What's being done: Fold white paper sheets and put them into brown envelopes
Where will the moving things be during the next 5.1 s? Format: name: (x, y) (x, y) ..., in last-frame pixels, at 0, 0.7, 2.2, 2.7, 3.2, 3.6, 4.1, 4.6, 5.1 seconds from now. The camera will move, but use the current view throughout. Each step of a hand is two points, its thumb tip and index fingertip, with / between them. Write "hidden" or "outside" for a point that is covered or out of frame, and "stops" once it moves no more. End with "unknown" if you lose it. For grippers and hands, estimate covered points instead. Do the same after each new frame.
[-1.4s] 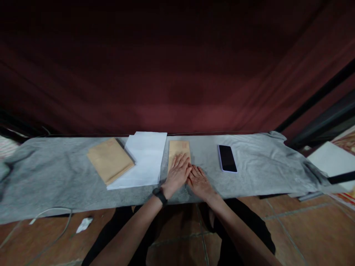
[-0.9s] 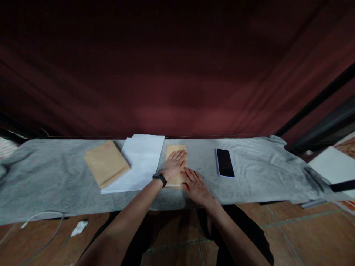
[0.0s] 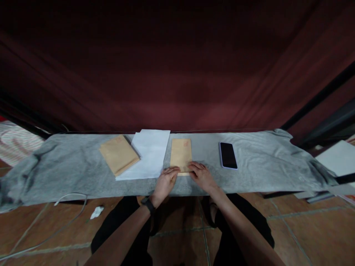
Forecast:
brown envelope: (181, 157) (181, 156) (188, 153) (189, 156) stops
left hand: (177, 174)/(182, 173) (172, 173)/(179, 171) (189, 171)/(187, 166) (184, 171)/(182, 167) (196, 158)/(196, 151) (196, 152)/(197, 145) (197, 177)/(201, 168) (197, 192)/(198, 179) (191, 195)/(190, 178)
right hand: (191, 173)/(187, 168) (187, 186)/(186, 172) (192, 170)/(189, 173) (189, 185)/(187, 171) (187, 185)/(189, 172) (193, 182)/(189, 171) (204, 174)/(196, 177) (194, 179)/(191, 168) (200, 172)/(200, 161)

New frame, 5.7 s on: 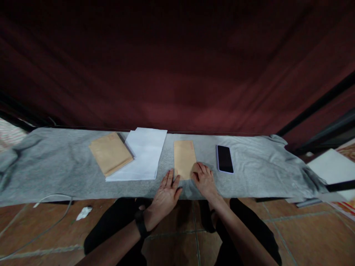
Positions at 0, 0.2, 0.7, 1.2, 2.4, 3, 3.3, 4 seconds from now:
left hand: (181, 189)/(180, 177) (181, 184)/(180, 173) (182, 185)/(183, 174) (195, 193)/(197, 179) (196, 196)/(195, 179) stops
right hand: (195, 173)/(195, 164) (197, 170)/(196, 166) (199, 169)/(199, 168) (201, 170)/(200, 167) (186, 151)/(185, 145) (187, 163)/(186, 153) (190, 174)/(187, 163) (192, 155)/(191, 148)

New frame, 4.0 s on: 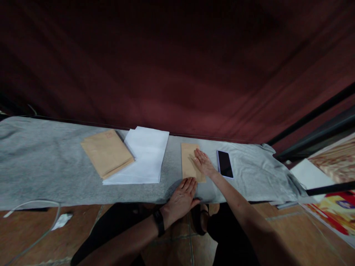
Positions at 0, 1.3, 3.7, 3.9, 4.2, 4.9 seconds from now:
left hand: (200, 201)/(197, 184) (186, 184)/(190, 174) unknown
right hand: (195, 159)/(194, 152) (195, 191)/(194, 177) (195, 162)/(194, 154) (195, 169)/(193, 160) (197, 182)/(195, 171) (203, 185)/(198, 176)

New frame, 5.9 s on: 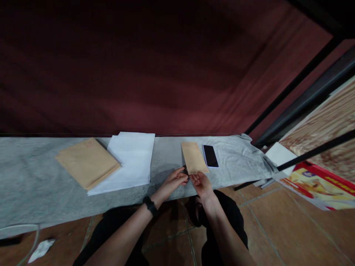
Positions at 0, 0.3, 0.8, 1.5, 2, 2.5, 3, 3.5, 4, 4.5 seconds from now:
white paper sheet: (134, 157) (134, 157) (134, 157) (134, 157) (134, 157) (134, 157) (137, 160) (155, 158) (172, 164) (174, 164)
left hand: (189, 177)/(186, 169) (190, 177)/(187, 168) (193, 176)/(195, 170) (193, 173)/(195, 171) (194, 175)/(196, 169) (153, 179)/(147, 167) (150, 180)/(146, 174) (147, 172)/(145, 165) (166, 179)/(163, 170) (169, 178)/(164, 168)
right hand: (195, 172)/(200, 174) (203, 175)/(201, 173) (206, 161)/(215, 154) (200, 162)/(199, 157) (198, 166)/(195, 161) (181, 167)/(178, 163) (152, 158)/(152, 159) (171, 153)/(175, 155) (188, 162)/(187, 157) (192, 161)/(189, 157)

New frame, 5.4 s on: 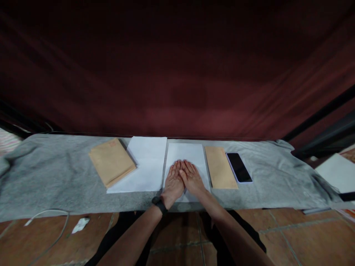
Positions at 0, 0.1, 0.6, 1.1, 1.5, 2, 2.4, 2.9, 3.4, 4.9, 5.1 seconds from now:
white paper sheet: (186, 170) (186, 170) (186, 171) (185, 171) (186, 170) (187, 171) (187, 170) (187, 167) (183, 156) (186, 173) (186, 174)
left hand: (182, 177)/(183, 165) (180, 174)/(179, 163) (184, 169)/(182, 158) (185, 153)/(182, 146) (183, 170)/(182, 160) (179, 205)/(178, 185) (171, 200)/(177, 190) (162, 177)/(165, 173) (160, 122)/(156, 117) (173, 192)/(174, 189) (195, 182)/(195, 171)
right hand: (182, 172)/(181, 162) (184, 170)/(185, 161) (192, 167)/(195, 157) (192, 167)/(195, 158) (191, 170)/(193, 160) (192, 184)/(192, 172) (193, 193)/(192, 178) (216, 183)/(206, 170) (208, 176)/(204, 178) (191, 196)/(188, 181) (190, 196)/(189, 182)

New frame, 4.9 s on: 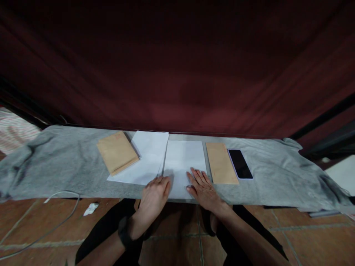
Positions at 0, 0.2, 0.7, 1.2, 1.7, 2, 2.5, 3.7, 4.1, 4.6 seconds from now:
white paper sheet: (185, 167) (186, 168) (185, 167) (186, 165) (185, 164) (185, 162) (185, 159) stops
left hand: (171, 183)/(173, 180) (194, 175)/(195, 165) (184, 165)/(183, 156) (166, 186)/(170, 182) (169, 169)/(169, 169) (168, 162)/(166, 167) (170, 154)/(166, 151) (178, 159)/(179, 151) (184, 160)/(181, 151) (179, 162)/(179, 152)
right hand: (189, 189)/(187, 175) (188, 189)/(188, 176) (196, 205)/(188, 183) (199, 184)/(196, 186) (203, 171)/(202, 173) (203, 168)/(204, 162) (201, 160)/(203, 152) (186, 161)/(187, 152) (190, 159)/(192, 151) (182, 157)/(183, 149)

